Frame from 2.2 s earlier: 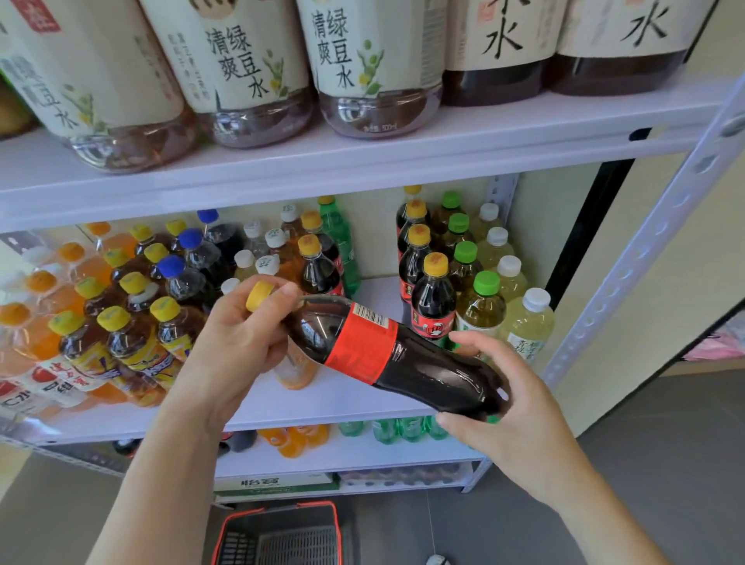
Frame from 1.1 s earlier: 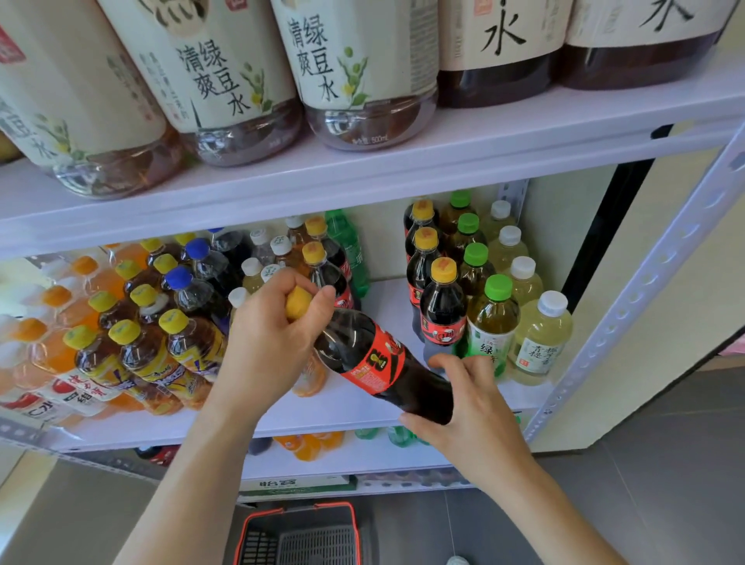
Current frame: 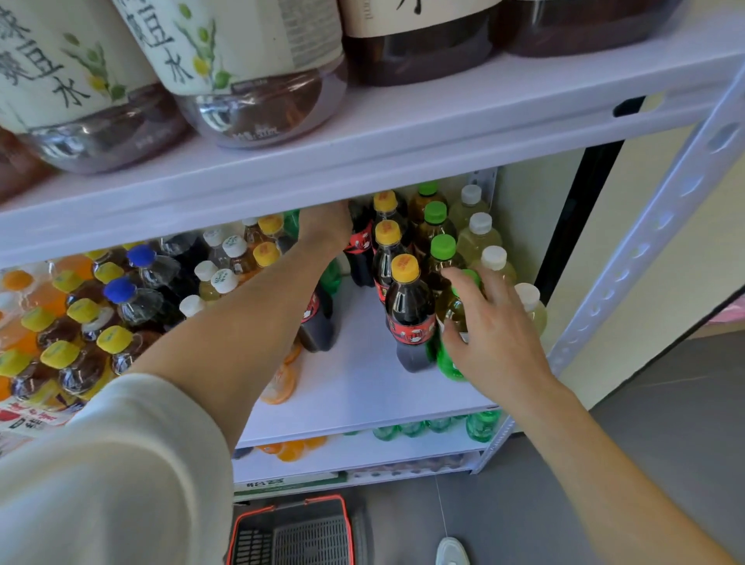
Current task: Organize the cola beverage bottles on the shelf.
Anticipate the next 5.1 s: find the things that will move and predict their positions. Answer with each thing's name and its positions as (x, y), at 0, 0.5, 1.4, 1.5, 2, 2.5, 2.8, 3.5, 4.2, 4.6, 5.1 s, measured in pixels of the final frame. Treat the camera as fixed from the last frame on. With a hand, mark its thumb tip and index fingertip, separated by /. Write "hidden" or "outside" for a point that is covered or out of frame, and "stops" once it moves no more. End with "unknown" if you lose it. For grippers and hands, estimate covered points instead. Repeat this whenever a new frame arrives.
cola bottle with yellow cap and red label: (305, 309) (305, 301) (278, 388) (278, 391) (328, 375) (320, 400) (301, 386) (239, 409) (259, 406) (276, 404) (323, 387)
left hand: (333, 207)/(336, 205) (286, 251)/(292, 235) (119, 327)/(120, 354) (113, 332)/(113, 366) (166, 348)/(184, 386) (147, 358)/(167, 370) (135, 342)/(172, 343) (44, 338)/(62, 358) (88, 327)/(99, 343) (142, 324)/(152, 340) (196, 328)/(210, 333)
right hand: (451, 320)/(447, 269) (461, 332)/(451, 302) (359, 408)/(337, 402) (363, 410)/(337, 403) (405, 382)/(389, 336) (376, 369)/(351, 396) (328, 427)/(330, 380) (224, 494)/(246, 430) (256, 530)/(264, 426) (276, 510)/(288, 427) (343, 472)/(354, 398)

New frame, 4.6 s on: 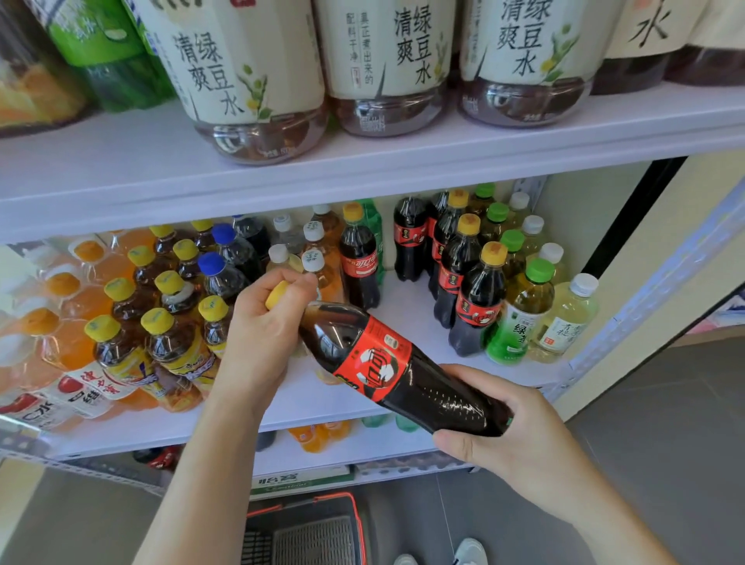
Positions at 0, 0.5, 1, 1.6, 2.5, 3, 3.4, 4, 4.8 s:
cola bottle with yellow cap and red label: (387, 367) (420, 355) (403, 313) (420, 263) (415, 254) stops
cola bottle with yellow cap and red-and-white label: (360, 259) (360, 259) (360, 259) (360, 259) (389, 286) (423, 368) (391, 381) (327, 432) (404, 353)
left hand: (315, 278)/(315, 295) (356, 285)/(354, 294) (404, 275)/(386, 260) (429, 221)/(421, 205) (402, 283)/(397, 267) (366, 273)/(354, 311) (271, 295)/(293, 324) (191, 354)/(200, 375) (302, 268)/(308, 302)
right hand: (435, 440)/(430, 375) (463, 420)/(474, 356) (501, 331)/(496, 299) (489, 291)/(492, 241) (507, 339)/(496, 319) (476, 357)/(447, 368) (492, 375)/(437, 372) (427, 449)/(404, 424) (484, 388)/(472, 343)

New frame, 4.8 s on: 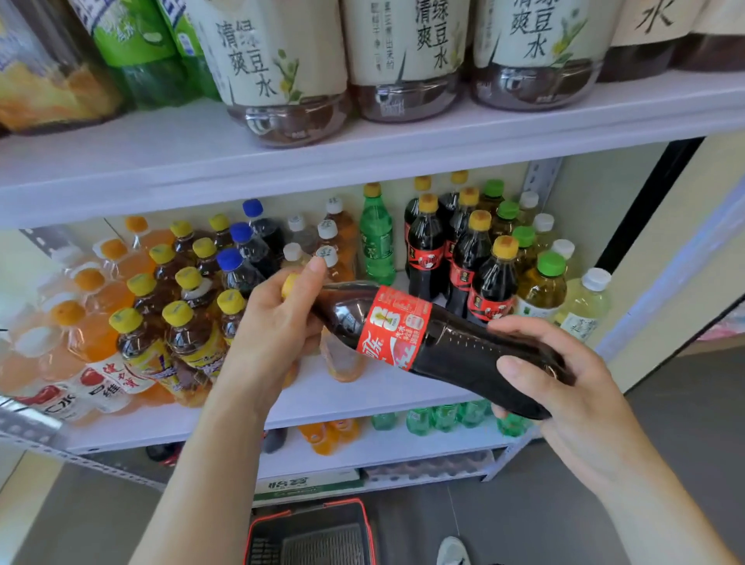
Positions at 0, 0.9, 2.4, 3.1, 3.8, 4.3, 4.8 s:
cola bottle with yellow cap and red-and-white label: (419, 338) (437, 320) (419, 320) (427, 321) (434, 290) (441, 276) (435, 275)
green Sprite bottle with yellow cap: (376, 235) (376, 235) (376, 235) (376, 235) (376, 235) (376, 235) (386, 253)
left hand: (322, 252)/(326, 288) (335, 264)/(339, 292) (334, 261)/(339, 274) (353, 260)/(346, 284) (431, 264)/(414, 249) (449, 240)/(430, 214) (383, 231)/(377, 196)
right hand: (500, 366)/(487, 327) (489, 360)/(502, 294) (480, 348)/(467, 318) (479, 352)/(475, 321) (496, 273)/(508, 230) (499, 282)/(508, 234) (511, 326)/(505, 299)

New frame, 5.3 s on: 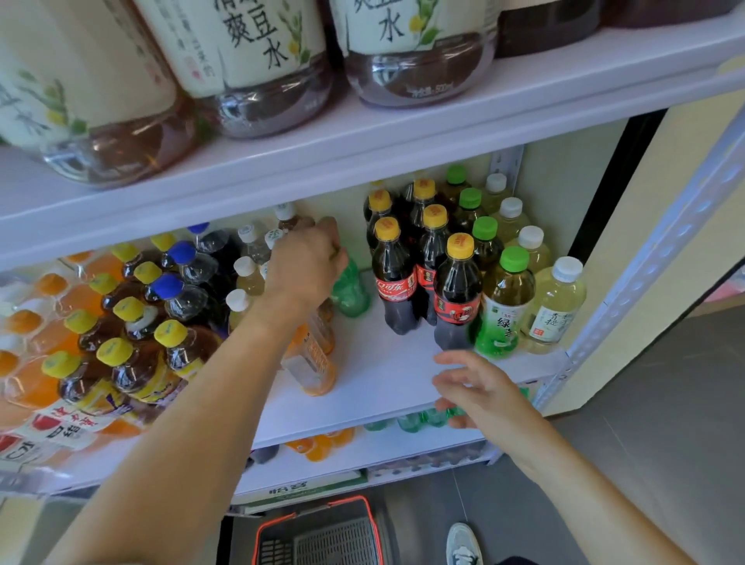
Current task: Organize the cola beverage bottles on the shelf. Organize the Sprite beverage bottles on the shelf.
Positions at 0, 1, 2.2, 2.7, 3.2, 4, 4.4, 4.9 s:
green Sprite bottle with yellow cap: (346, 285) (251, 423) (237, 417) (216, 427) (239, 429) outside (235, 497) (370, 387)
left hand: (340, 246)/(329, 239) (117, 365)/(141, 337) (101, 318)/(127, 366) (82, 342)/(104, 373) (138, 337)/(160, 334) (65, 418)/(95, 392) (185, 339)/(183, 339) (333, 276)/(311, 279)
right hand: (432, 382)/(428, 357) (412, 382)/(377, 363) (377, 420)/(365, 388) (409, 349)/(370, 358) (405, 380)/(373, 407) (327, 531)/(342, 470) (415, 447)/(395, 411) (456, 365)/(420, 411)

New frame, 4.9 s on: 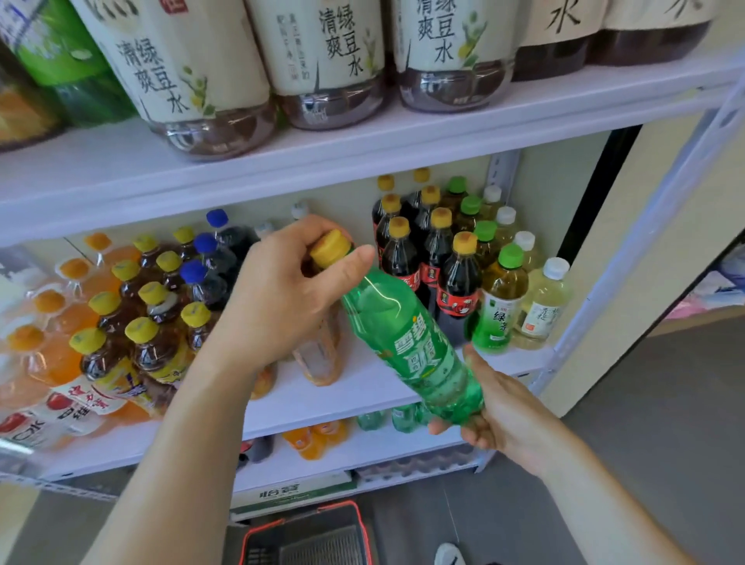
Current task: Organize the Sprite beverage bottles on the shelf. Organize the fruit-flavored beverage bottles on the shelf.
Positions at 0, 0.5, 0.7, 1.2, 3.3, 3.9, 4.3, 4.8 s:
green Sprite bottle with yellow cap: (405, 335) (402, 325) (400, 319) (423, 309) (415, 299) stops
orange drink bottle with white cap: (317, 350) (317, 350) (317, 350) (317, 350) (168, 405) (234, 371) (278, 354) (281, 342)
left hand: (376, 245)/(349, 254) (398, 262)/(375, 254) (407, 281)/(392, 265) (435, 272)/(421, 253) (151, 341)/(169, 326) (267, 382)/(276, 366) (287, 344)/(299, 334) (275, 313)/(272, 307)
right hand: (462, 344)/(429, 387) (459, 345)/(452, 335) (492, 290)/(487, 268) (459, 290)/(460, 235) (208, 444)/(226, 439) (314, 438)/(324, 386) (313, 396)/(327, 331) (306, 415)/(322, 343)

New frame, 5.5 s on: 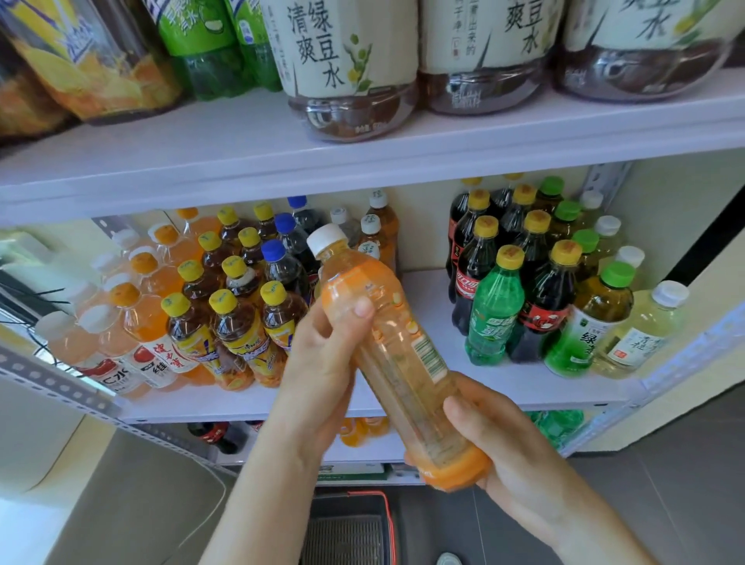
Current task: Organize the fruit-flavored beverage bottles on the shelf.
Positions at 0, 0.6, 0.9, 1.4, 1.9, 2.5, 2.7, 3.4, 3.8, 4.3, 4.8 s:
orange drink bottle with white cap: (396, 361) (387, 361) (389, 363) (426, 353) (441, 358) (435, 255) (438, 239) stops
orange drink bottle with white cap: (371, 254) (371, 254) (371, 254) (371, 254) (371, 254) (371, 254) (371, 254) (386, 290) (398, 317) (405, 368) (396, 357)
left hand: (379, 300)/(379, 291) (330, 298)/(335, 280) (320, 269)/(340, 272) (369, 265)/(371, 277) (430, 295)/(418, 302) (436, 219)/(420, 211) (440, 206)/(425, 203) (383, 228)/(389, 214) (409, 306)/(392, 291) (306, 273)/(318, 290) (324, 276)/(310, 270)
right hand: (440, 400)/(403, 395) (456, 406)/(429, 375) (455, 403)/(424, 381) (470, 414)/(465, 361) (454, 407)/(454, 370) (498, 294)/(505, 245) (504, 294)/(507, 247) (513, 300)/(516, 258) (459, 352)/(455, 322) (489, 369)/(433, 378) (469, 376)/(445, 353)

